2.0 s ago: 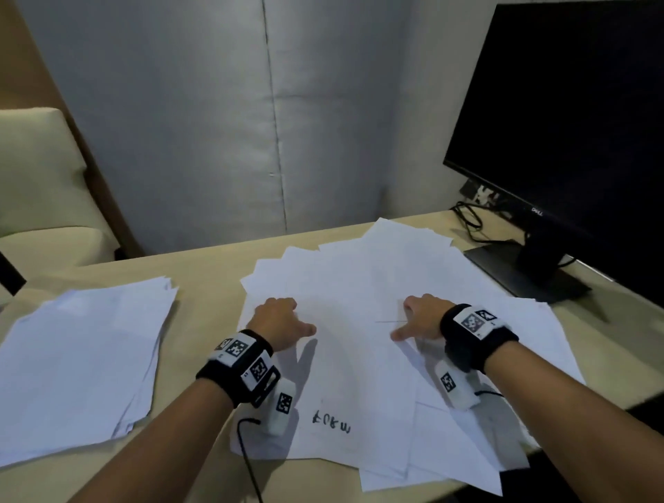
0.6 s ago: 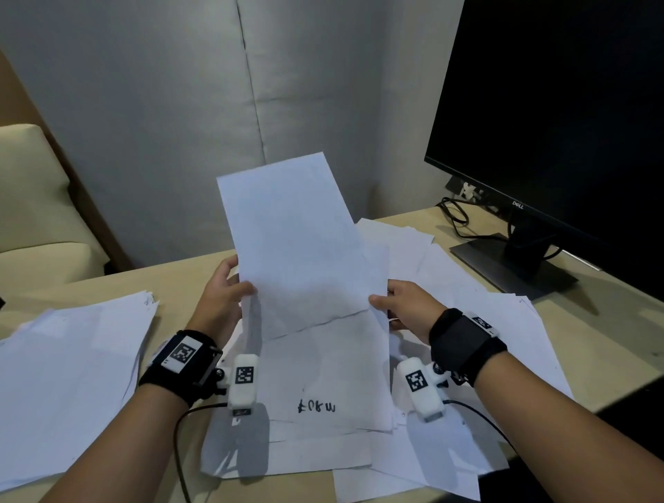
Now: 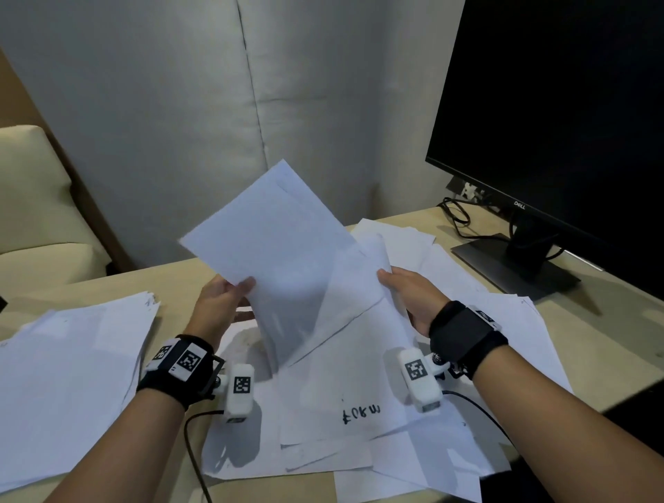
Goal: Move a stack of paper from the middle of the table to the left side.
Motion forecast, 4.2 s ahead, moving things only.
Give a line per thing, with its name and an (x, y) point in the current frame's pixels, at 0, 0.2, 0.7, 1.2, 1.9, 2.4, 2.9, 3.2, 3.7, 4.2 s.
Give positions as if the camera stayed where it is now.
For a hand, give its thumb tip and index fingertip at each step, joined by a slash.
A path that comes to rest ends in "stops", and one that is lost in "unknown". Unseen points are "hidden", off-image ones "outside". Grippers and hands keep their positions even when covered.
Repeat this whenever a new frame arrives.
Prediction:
stack of white paper: (316, 311) (314, 320) (331, 327) (337, 315) (325, 297) (281, 316) (105, 366) (81, 385) (60, 388) (60, 388)
stack of white paper: hidden hidden hidden hidden hidden hidden hidden hidden (350, 336) (366, 359)
left hand: (252, 279)/(257, 275) (256, 276)/(268, 274) (275, 291)/(282, 289) (282, 291)/(288, 291) (282, 299)/(285, 274) (231, 305)/(226, 287) (58, 347)/(55, 337) (23, 391)/(0, 381) (227, 307)/(225, 298) (342, 324)/(322, 312)
right hand: (378, 272)/(366, 279) (379, 276)/(369, 281) (390, 275)/(377, 284) (411, 254)/(403, 254) (367, 292)/(360, 272) (335, 301)/(332, 295) (316, 321)/(315, 327) (315, 321)/(315, 328) (361, 313)/(369, 299) (374, 337)/(392, 313)

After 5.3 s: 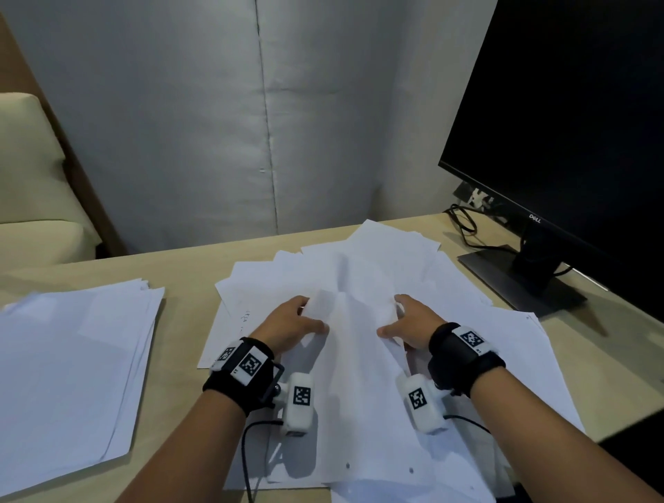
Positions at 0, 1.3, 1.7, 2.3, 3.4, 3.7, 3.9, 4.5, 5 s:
stack of white paper: (358, 379) (349, 346) (332, 334) (303, 299) (48, 373) (42, 368) stops
stack of white paper: hidden hidden hidden hidden hidden hidden (345, 314) (358, 324) (361, 341)
left hand: (327, 326)/(321, 311) (306, 302)/(309, 291) (286, 294)/(287, 287) (255, 283)/(251, 279) outside (121, 292)/(120, 275) (278, 302)/(275, 290) (318, 319)/(305, 288) (325, 309)/(311, 290)
right hand: (381, 332)/(395, 308) (391, 289)/(387, 299) (374, 305)/(394, 311) (353, 284)/(349, 275) (300, 310)/(301, 322) (368, 290)/(379, 288) (353, 318)/(370, 299) (392, 336)/(407, 312) (395, 308)/(411, 293)

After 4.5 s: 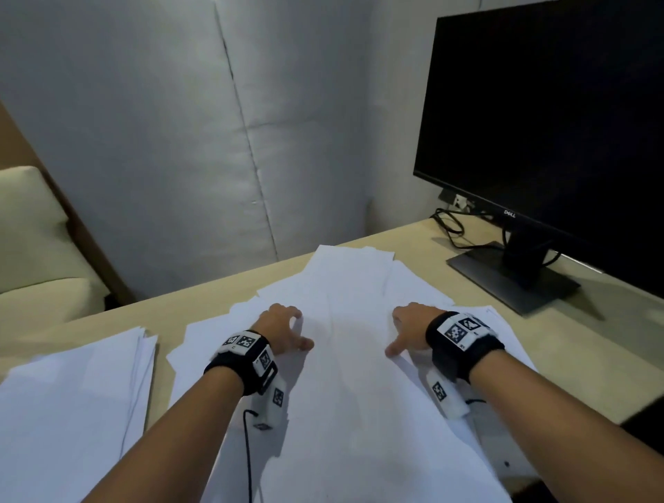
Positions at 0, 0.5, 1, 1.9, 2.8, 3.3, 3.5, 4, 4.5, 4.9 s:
stack of white paper: (353, 342) (358, 359) (325, 381) (325, 347) (311, 362) (285, 333) (240, 352) (87, 423) (41, 456) (17, 448)
left hand: (312, 342)/(298, 313) (315, 332)/(303, 315) (305, 342)/(282, 318) (267, 311)/(246, 289) (274, 309)/(265, 305) (245, 311)/(245, 304) (196, 327)/(194, 317) (35, 403)/(34, 396) outside (135, 363)/(134, 362)
right hand: (385, 351)/(399, 324) (386, 321)/(402, 304) (340, 316)/(342, 311) (367, 302)/(365, 301) (349, 315)/(344, 311) (325, 298)/(331, 281) (296, 307)/(294, 305) (253, 349)/(259, 357) (256, 353)/(261, 361) (281, 329)/(285, 333)

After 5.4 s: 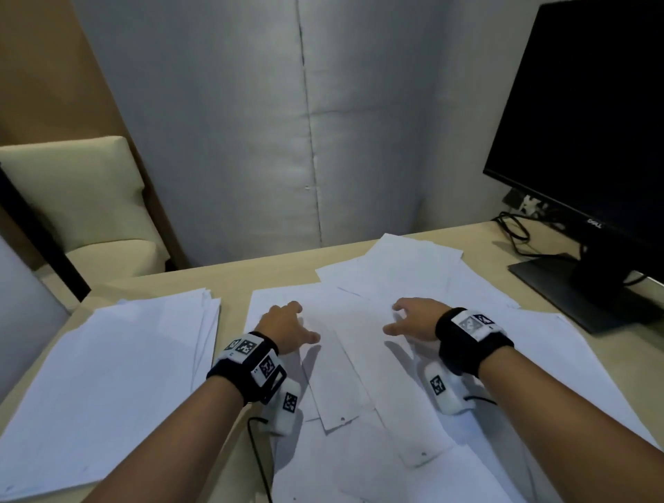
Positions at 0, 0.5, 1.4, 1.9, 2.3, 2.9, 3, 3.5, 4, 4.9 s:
stack of white paper: (358, 358) (373, 360) (363, 351) (346, 334) (337, 323) (337, 309) (336, 309) (347, 294) (339, 305) (301, 263)
left hand: (318, 334)/(299, 308) (327, 312)/(325, 286) (316, 320)/(320, 288) (293, 319)/(302, 303) (293, 296)/(307, 307) (298, 314)/(306, 297) (297, 312)/(305, 296) (307, 313)/(311, 296) (301, 306)/(305, 290) (262, 257)/(257, 247)
right hand: (385, 328)/(399, 313) (429, 335)/(449, 317) (415, 311)/(427, 284) (419, 287)/(414, 295) (394, 346)/(366, 339) (372, 297)/(382, 298) (376, 302)/(381, 298) (400, 291)/(394, 273) (390, 280)/(384, 262) (388, 318)/(387, 300)

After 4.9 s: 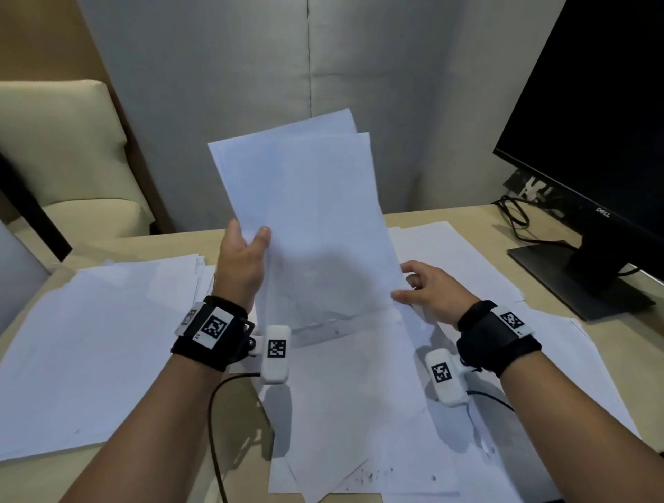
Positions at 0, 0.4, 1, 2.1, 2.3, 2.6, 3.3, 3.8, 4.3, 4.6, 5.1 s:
stack of white paper: (309, 233) (237, 248) (133, 332) (106, 337) stops
stack of white paper: hidden (363, 349) (348, 359) (347, 362) (355, 346) (343, 320) (330, 307) (332, 320) (336, 325) (343, 324) (350, 325)
left hand: (266, 224)/(259, 213) (200, 233)/(194, 217) (77, 311)/(80, 305) (329, 310)/(321, 285) (320, 303)/(317, 305) (297, 295)/(301, 290) (286, 291)/(288, 286) (291, 283)/(289, 293) (283, 280)/(270, 289) (289, 286)/(275, 300) (307, 291)/(308, 300)
right hand: (392, 294)/(391, 276) (414, 289)/(413, 284) (414, 296)/(404, 297) (389, 273)/(379, 270) (423, 267)/(413, 259) (439, 324)/(444, 315) (383, 310)/(399, 288) (376, 303)/(383, 311) (395, 308)/(398, 311) (398, 309)/(411, 308) (398, 309)/(408, 310)

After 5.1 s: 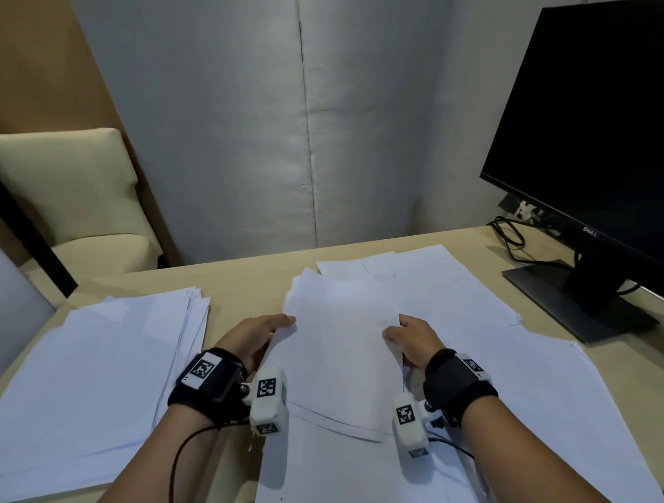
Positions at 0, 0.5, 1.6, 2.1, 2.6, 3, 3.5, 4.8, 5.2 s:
stack of white paper: (340, 355) (338, 355) (329, 301) (339, 286) (334, 289) (332, 281) (331, 279) (269, 240) (311, 335)
left hand: (296, 321)/(298, 331) (294, 325)/(284, 310) (280, 268)/(268, 238) (281, 269)/(269, 257) (285, 301)/(270, 278) (275, 298)/(257, 268) (261, 290)/(249, 272) (114, 168)/(128, 157) (259, 320)/(246, 301)
right hand: (389, 337)/(398, 338) (385, 330)/(395, 337) (377, 286)/(374, 274) (390, 266)/(385, 256) (386, 268)/(380, 257) (391, 262)/(388, 250) (397, 259)/(395, 249) (346, 272)/(340, 262) (358, 316)/(354, 319)

